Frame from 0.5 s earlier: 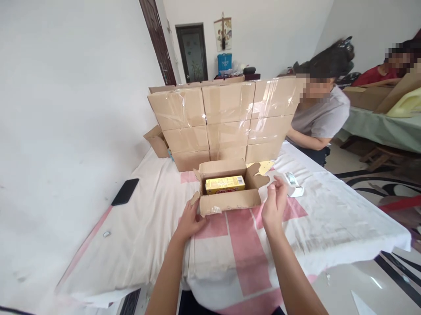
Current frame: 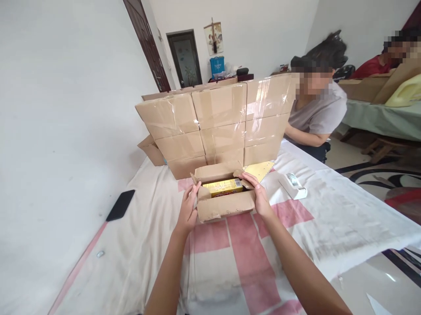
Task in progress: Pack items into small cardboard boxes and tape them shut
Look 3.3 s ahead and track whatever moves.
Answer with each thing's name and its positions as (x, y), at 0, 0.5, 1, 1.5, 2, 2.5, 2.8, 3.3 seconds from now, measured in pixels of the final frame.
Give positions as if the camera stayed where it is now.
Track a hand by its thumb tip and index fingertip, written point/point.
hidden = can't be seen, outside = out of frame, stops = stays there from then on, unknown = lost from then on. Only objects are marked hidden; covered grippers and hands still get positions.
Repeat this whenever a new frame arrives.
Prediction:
small cardboard box with torn flaps: (224, 193) (220, 193) (223, 199) (224, 204) (229, 203) (225, 202) (224, 202) (224, 207)
left hand: (197, 209)/(194, 188) (195, 204)/(193, 186) (194, 201)/(200, 190) (195, 208)/(201, 196) (210, 219)/(205, 198) (201, 202)/(195, 185) (200, 205)/(190, 184) (193, 197)/(198, 197)
right hand: (258, 185)/(241, 176) (253, 187)/(238, 184) (256, 186)/(241, 187) (264, 193)/(242, 193) (274, 190)/(249, 191) (253, 195)/(249, 177) (252, 195)/(249, 176) (253, 191)/(245, 190)

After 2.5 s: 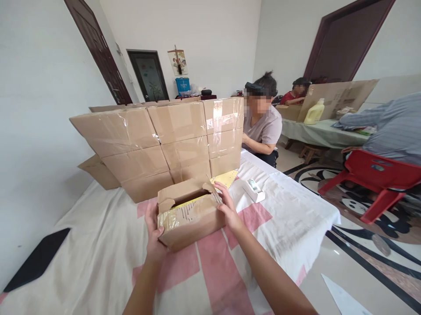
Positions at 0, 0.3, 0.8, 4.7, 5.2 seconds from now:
small cardboard box with torn flaps: (190, 216) (189, 217) (188, 222) (181, 220) (181, 220)
left hand: (162, 222)/(155, 204) (160, 227)/(149, 204) (152, 218)/(159, 218) (257, 215)/(256, 207) (251, 183)/(250, 180)
right hand: (217, 203)/(213, 186) (217, 204)/(213, 185) (217, 199)/(210, 200) unknown

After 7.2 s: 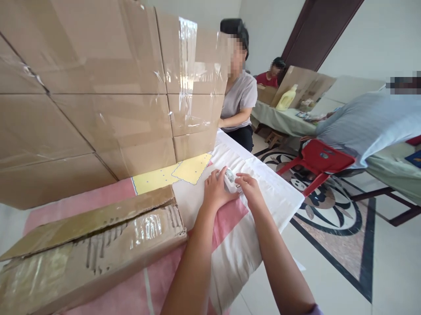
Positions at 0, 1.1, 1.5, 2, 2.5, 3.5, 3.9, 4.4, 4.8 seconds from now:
left hand: (239, 193)/(226, 168) (241, 195)/(228, 166) (239, 195)/(238, 175) (239, 196)/(240, 177) (239, 195)/(240, 178) (238, 194)/(240, 182) stops
right hand: (236, 179)/(237, 186) (239, 183)/(238, 187) (240, 182)/(237, 182) (242, 182)/(239, 185) (243, 182)/(238, 184) (244, 188)/(239, 191) (244, 189)/(242, 194) stops

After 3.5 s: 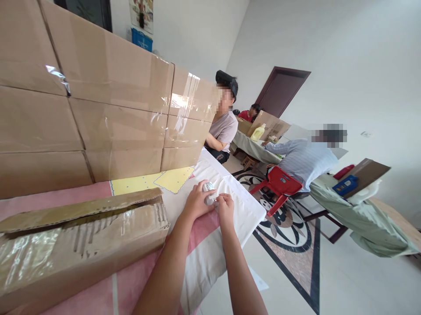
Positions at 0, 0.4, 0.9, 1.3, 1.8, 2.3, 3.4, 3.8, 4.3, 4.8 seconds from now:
small cardboard box with torn flaps: (82, 242) (82, 242) (82, 242) (82, 242) (82, 242) (82, 242) (82, 242) (82, 242) (111, 239) (113, 238)
strip of clear tape: hidden hidden hidden hidden hidden (215, 202) outside hidden (61, 251) (112, 219)
left hand: (214, 204)/(217, 193) (214, 203)/(216, 194) (215, 203)/(216, 194) (215, 204)/(216, 194) (213, 205)/(216, 194) (211, 202)/(213, 190) outside unknown
right hand: (219, 198)/(215, 201) (219, 199)/(217, 203) (219, 200)/(217, 205) (219, 201)/(217, 205) (215, 201)/(215, 206) (213, 209)/(216, 214) outside outside/(164, 289) (152, 220)/(143, 215) (152, 218)/(149, 210)

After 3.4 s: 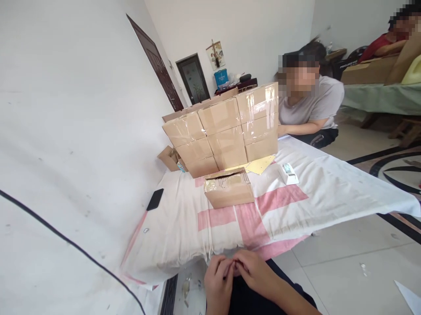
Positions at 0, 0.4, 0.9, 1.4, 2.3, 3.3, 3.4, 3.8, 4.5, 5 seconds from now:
small cardboard box with torn flaps: (228, 188) (228, 188) (228, 184) (228, 186) (227, 187) (224, 191) (235, 186) (343, 136) (302, 141) (302, 141)
strip of clear tape: (234, 263) (223, 249) (217, 181) (227, 178) (238, 175) hidden hidden hidden hidden hidden
left hand: (229, 263)/(234, 264) (220, 249)/(224, 251) (214, 184)/(215, 183) (225, 180)/(225, 180) (238, 176)/(233, 171) (235, 174)/(234, 171) (221, 170)/(221, 168) (216, 204)/(217, 203) (180, 179)/(177, 178) (172, 160)/(155, 156)
right hand: (237, 262)/(234, 269) (252, 213)/(247, 197) (241, 179)/(238, 177) (241, 178)/(239, 175) (242, 178)/(244, 171) (241, 191)/(241, 167) (256, 186)/(258, 166) (334, 148)/(372, 136) (195, 177)/(193, 172) (173, 173)/(173, 166)

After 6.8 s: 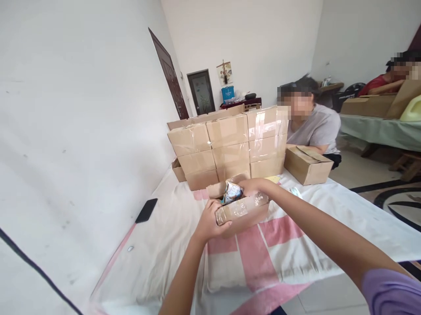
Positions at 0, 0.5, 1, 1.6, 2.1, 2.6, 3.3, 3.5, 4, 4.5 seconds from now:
left hand: (230, 222)/(224, 210) (232, 220)/(224, 204) (224, 206)/(217, 194) (235, 216)/(233, 215) (228, 200)/(213, 185) (230, 209)/(232, 207) (231, 211)/(230, 206) (234, 215)/(235, 210) (315, 211)/(291, 182) (309, 213)/(288, 184)
right hand: (244, 199)/(238, 196) (244, 190)/(236, 182) (281, 190)/(275, 182) (265, 186)/(254, 187) (268, 180)/(261, 176) (277, 195)/(274, 187) (291, 188)/(292, 189) (290, 190)/(293, 190) unknown

